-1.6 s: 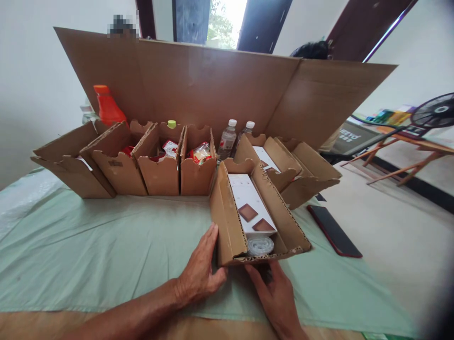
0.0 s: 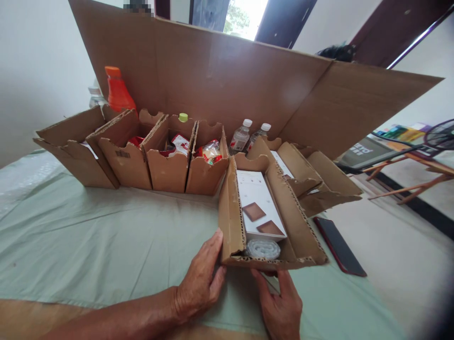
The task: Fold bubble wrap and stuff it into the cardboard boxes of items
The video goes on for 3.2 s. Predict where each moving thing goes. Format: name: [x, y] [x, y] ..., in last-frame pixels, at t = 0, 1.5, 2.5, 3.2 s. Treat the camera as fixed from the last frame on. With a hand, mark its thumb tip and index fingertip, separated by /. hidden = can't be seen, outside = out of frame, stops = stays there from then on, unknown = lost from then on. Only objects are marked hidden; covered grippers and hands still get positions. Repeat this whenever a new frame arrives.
cardboard box with white carton: [262, 215] [243, 171] stops
cardboard box with red snack bag: [208, 161] [208, 161] [205, 173] [230, 239]
left hand: [221, 270]/[224, 236] [214, 257]/[217, 227] [175, 259]/[178, 236] [138, 278]/[145, 261]
right hand: [257, 272]/[262, 269] [231, 218]/[234, 203] [214, 197]/[212, 205] [284, 298]/[271, 286]

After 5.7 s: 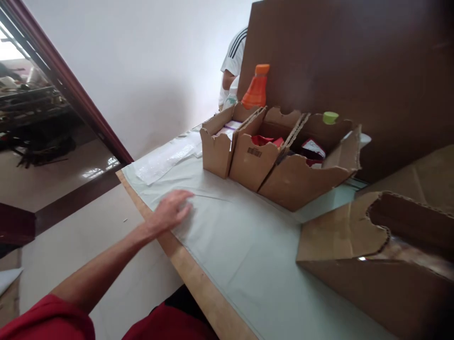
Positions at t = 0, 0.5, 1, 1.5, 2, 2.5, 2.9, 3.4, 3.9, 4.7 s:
bubble wrap sheet: hidden [151, 165] [224, 204] [267, 264] [262, 263] [262, 261] [262, 274] [262, 273] [258, 275] [272, 331]
left hand: [189, 207]/[196, 201] [152, 182]/[155, 185] [224, 257]/[228, 260] outside [239, 283]/[249, 262] [241, 284]/[251, 256] [243, 297]/[252, 297] [246, 294]/[253, 283] [244, 272]/[249, 263] [276, 337]/[263, 308]

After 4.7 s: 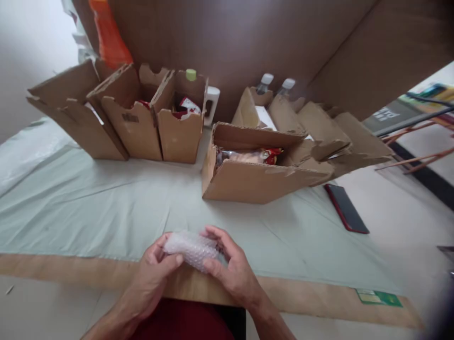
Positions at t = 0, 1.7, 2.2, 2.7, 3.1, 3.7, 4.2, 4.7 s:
cardboard box with red snack bag: [257, 168] [257, 168] [267, 193] [302, 196] [234, 191] [248, 190] [248, 176] [225, 147]
bubble wrap sheet: [192, 249] [284, 177] [291, 205] [316, 214] [255, 209] hidden hidden hidden
left hand: [187, 251]/[183, 240] [224, 181]/[215, 135] [220, 220]/[202, 171] [214, 220]/[189, 160] [188, 205]/[173, 162] [207, 221]/[201, 194] [228, 232]/[214, 187] [195, 183]/[191, 176]
right hand: [203, 257]/[203, 233] [357, 189]/[355, 180] [293, 223]/[307, 194] [302, 235]/[304, 228] [256, 230]/[265, 210] [272, 215]/[262, 211] [254, 217]/[253, 219] [241, 195]/[237, 198]

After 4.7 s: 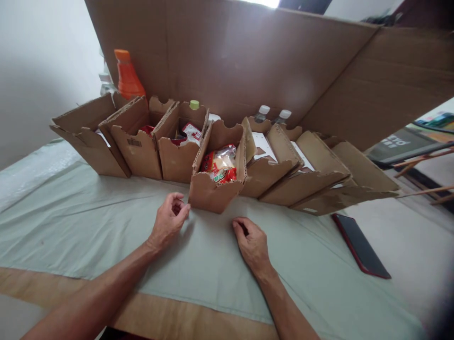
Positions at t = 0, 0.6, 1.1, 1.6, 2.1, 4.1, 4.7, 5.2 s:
cardboard box with red snack bag: [220, 172] [226, 157] [225, 129] stops
cardboard box with maroon pouch: [182, 144] [182, 144] [182, 144] [182, 144] [173, 147] [227, 188] stops
bubble wrap sheet: hidden hidden hidden hidden hidden hidden [25, 171] [56, 199]
left hand: [189, 204]/[187, 196] [216, 201]/[217, 189] [221, 215]/[226, 202] [165, 308]/[186, 288] [154, 285]/[167, 275] [124, 258]/[136, 244] [19, 175]/[11, 172] [54, 189]/[56, 200]
right hand: [236, 220]/[232, 223] [237, 225]/[231, 225] [237, 224]/[231, 224] [221, 202]/[220, 193] [185, 155]/[182, 155] unknown

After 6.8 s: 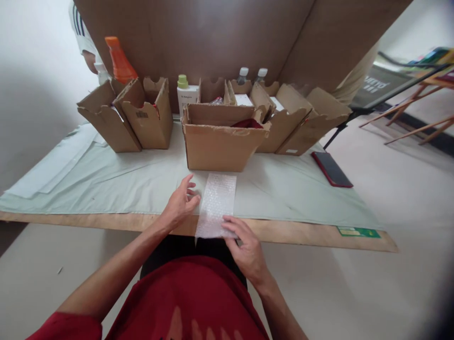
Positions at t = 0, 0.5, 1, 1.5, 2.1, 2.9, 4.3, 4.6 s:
bubble wrap sheet: [217, 205] [218, 202] [216, 202] [218, 206] [217, 204] [207, 217] [239, 136] [222, 145]
left hand: [198, 196]/[194, 176] [204, 214]/[208, 201] [203, 217]/[205, 200] [202, 221]/[209, 216] [205, 213]/[208, 202] [204, 220]/[194, 197] [199, 145]/[209, 141] [200, 144]/[210, 139]
right hand: [230, 232]/[220, 226] [230, 220]/[234, 206] [224, 226]/[216, 219] [227, 220]/[219, 216] [225, 218]/[218, 211] [219, 221]/[214, 215] [248, 127]/[248, 133] [232, 139]/[236, 145]

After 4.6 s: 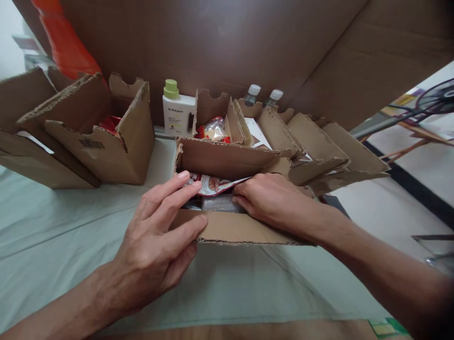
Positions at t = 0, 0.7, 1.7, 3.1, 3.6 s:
cardboard box with maroon pouch: [234, 196] [233, 198] [188, 208] [167, 150] [167, 140]
bubble wrap sheet: [220, 203] hidden hidden [181, 140] [176, 126]
left hand: [187, 227]/[206, 224] [200, 216]/[169, 171] [127, 261]/[114, 210] [184, 227]/[177, 190] [176, 291]/[194, 263]
right hand: [235, 194]/[240, 203] [262, 219]/[256, 193] [239, 255]/[233, 203] [201, 182]/[190, 182] [180, 192]/[176, 202]

